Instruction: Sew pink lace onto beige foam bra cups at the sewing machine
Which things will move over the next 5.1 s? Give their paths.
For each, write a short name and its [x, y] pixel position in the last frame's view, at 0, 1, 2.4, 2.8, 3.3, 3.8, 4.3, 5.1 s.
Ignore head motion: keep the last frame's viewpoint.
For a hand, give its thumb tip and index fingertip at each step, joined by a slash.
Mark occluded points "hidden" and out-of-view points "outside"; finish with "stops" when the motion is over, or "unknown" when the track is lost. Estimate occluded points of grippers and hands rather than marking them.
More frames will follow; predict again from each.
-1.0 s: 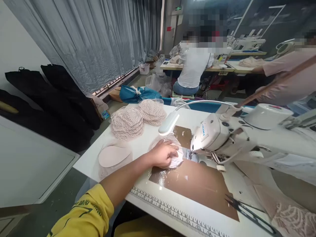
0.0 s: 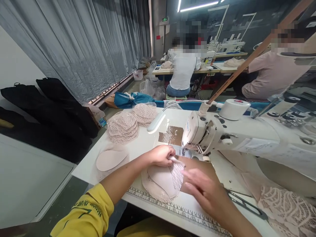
beige foam bra cup with pink lace: [164, 180] [162, 182] [176, 182] [170, 176] [172, 182] [168, 175] [166, 161] [165, 162]
left hand: [169, 163]/[171, 162] [165, 165]/[165, 164] [175, 182]/[177, 176] [168, 157]/[165, 154] [178, 164]/[181, 161] [177, 163]/[184, 154] [177, 171]/[177, 169] [175, 174]/[178, 176]
right hand: [188, 185]/[183, 175] [185, 181]/[179, 179] [194, 173]/[193, 164] [186, 170]/[181, 163] [188, 171]/[182, 163] [187, 168]/[183, 160] [195, 169]/[188, 165] [199, 189]/[185, 180]

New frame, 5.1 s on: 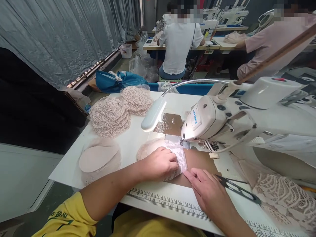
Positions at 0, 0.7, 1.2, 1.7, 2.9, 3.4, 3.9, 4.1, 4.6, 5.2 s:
beige foam bra cup with pink lace: [162, 155] [162, 155] [160, 156] [161, 156] [161, 137] [161, 134] [161, 134] [160, 136] [164, 159] [164, 157]
left hand: [174, 169]/[176, 170] [176, 172]/[181, 170] [174, 165]/[181, 158] [172, 163]/[180, 157] [175, 152]/[182, 149] [172, 147]/[181, 143] [171, 146]/[180, 142] [171, 145]/[170, 142] [174, 157]/[175, 154] [175, 156]/[182, 148]
right hand: [198, 182]/[183, 172] [198, 180]/[184, 168] [199, 178]/[183, 168] [200, 178]/[184, 169] [192, 159]/[180, 150] [191, 156]/[180, 149] [191, 156]/[180, 149] [191, 155]/[181, 150] [194, 155]/[184, 150] [192, 156]/[182, 148]

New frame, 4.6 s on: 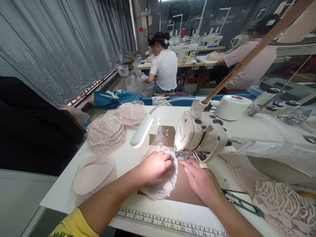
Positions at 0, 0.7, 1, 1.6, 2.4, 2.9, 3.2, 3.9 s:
beige foam bra cup with pink lace: [160, 172] [161, 171] [161, 165] [161, 163] stops
left hand: [170, 170]/[171, 166] [171, 168]/[177, 159] [170, 167]/[177, 160] [154, 146]/[151, 147] [165, 162]/[165, 156] [167, 164]/[165, 160] [167, 164]/[166, 159] [168, 162]/[167, 158]
right hand: [189, 167]/[180, 162] [187, 167]/[177, 160] [188, 167]/[178, 160] [181, 177]/[175, 175] [189, 170]/[176, 166] [188, 169]/[176, 164] [187, 171]/[174, 165] [189, 170]/[177, 161]

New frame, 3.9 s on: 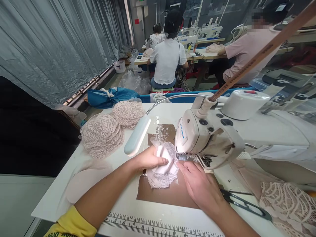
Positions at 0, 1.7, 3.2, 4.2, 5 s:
beige foam bra cup with pink lace: [162, 164] [162, 155] [159, 152] [159, 151] [160, 154]
left hand: [168, 164]/[167, 159] [156, 156]/[148, 156] [174, 170]/[176, 165] [175, 168]/[178, 162] [176, 181]/[174, 179]

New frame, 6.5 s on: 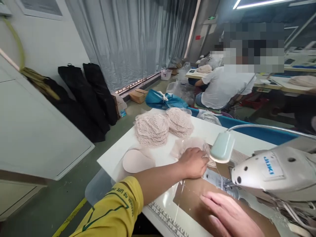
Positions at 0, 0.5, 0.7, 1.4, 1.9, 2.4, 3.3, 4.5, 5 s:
beige foam bra cup with pink lace: [137, 161] [130, 158] [138, 156] [204, 232] [218, 232] [213, 225] [200, 197] [198, 190] [199, 191]
left hand: [207, 165]/[207, 162] [208, 167]/[205, 163] [209, 168]/[211, 159] [195, 202]/[189, 193] [215, 198]/[207, 197] [225, 210]/[223, 208] [218, 191]/[225, 187] [223, 195]/[224, 192] [222, 202]/[233, 202]

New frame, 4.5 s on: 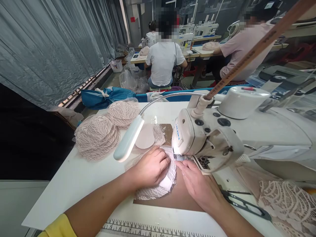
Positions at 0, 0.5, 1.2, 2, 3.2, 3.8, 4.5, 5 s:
beige foam bra cup with pink lace: [156, 174] [156, 174] [157, 169] [157, 163] [157, 160] [157, 158] stops
left hand: [169, 168]/[172, 164] [170, 176]/[178, 169] [170, 169]/[177, 162] [168, 167]/[173, 158] [166, 172]/[170, 171] [169, 175]/[175, 165] [168, 184]/[172, 180] [167, 185]/[171, 184]
right hand: [186, 171]/[175, 161] [185, 171]/[175, 163] [186, 169]/[176, 160] [186, 169]/[175, 161] [185, 177]/[176, 178] [187, 171]/[175, 162] [186, 185]/[172, 182] [188, 184]/[174, 180]

